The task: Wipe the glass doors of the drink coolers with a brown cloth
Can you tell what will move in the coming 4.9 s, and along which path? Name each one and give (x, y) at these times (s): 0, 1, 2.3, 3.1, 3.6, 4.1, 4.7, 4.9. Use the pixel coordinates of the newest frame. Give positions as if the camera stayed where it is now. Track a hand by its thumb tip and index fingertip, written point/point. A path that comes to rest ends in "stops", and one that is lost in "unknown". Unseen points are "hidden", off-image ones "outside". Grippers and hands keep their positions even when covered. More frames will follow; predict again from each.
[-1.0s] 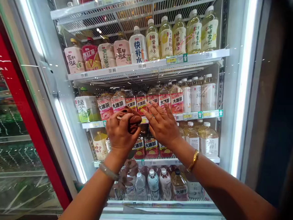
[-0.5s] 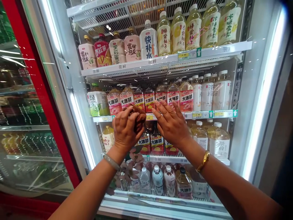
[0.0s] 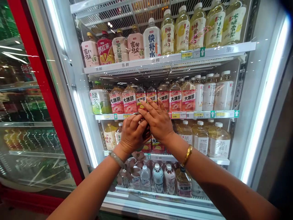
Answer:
brown cloth: (145, 130) (127, 124) (120, 130) (114, 121) (109, 128) (120, 130) (120, 126) (137, 128)
left hand: (149, 130)/(147, 121) (128, 130)/(129, 126) (123, 133)/(121, 126) (117, 123)/(115, 116) (114, 128)/(107, 122) (126, 132)/(121, 127) (124, 125)/(119, 119) (141, 129)/(139, 121)
right hand: (145, 117)/(140, 110) (133, 120)/(127, 110) (129, 125)/(123, 113) (128, 126)/(123, 113) (127, 126)/(122, 112) (127, 125)/(122, 113) (128, 124)/(122, 115) (140, 122)/(134, 110)

